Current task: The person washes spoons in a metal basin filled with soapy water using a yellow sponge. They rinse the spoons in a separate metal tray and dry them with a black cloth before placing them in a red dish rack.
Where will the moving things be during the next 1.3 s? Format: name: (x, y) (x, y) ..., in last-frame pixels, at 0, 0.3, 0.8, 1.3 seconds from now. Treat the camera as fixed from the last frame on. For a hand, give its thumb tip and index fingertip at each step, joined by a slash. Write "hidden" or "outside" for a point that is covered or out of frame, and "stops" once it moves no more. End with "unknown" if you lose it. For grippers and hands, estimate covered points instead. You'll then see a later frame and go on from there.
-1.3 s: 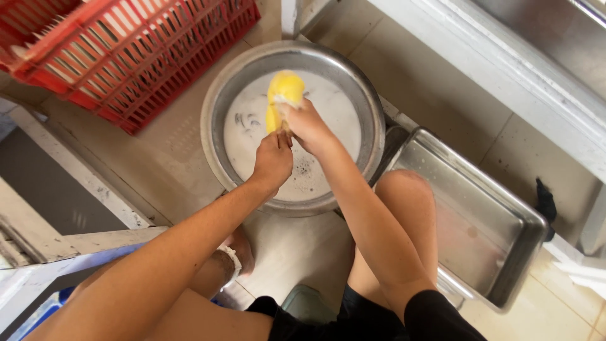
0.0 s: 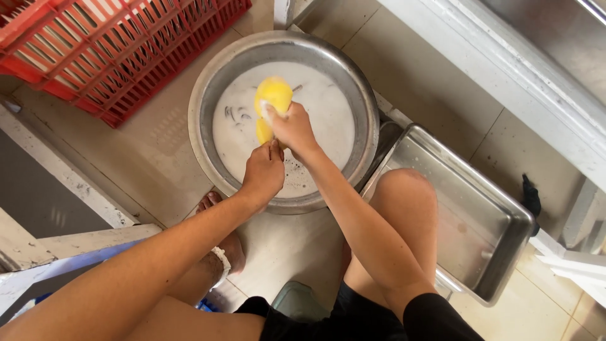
yellow sponge: (272, 103) (268, 111) (269, 108) (312, 69)
left hand: (271, 140)/(281, 160) (266, 143)/(277, 165) (265, 140)/(274, 164) (259, 123)/(264, 148)
right hand: (265, 109)/(268, 112) (268, 119)/(265, 113) (265, 112)/(266, 109) (321, 48)/(300, 59)

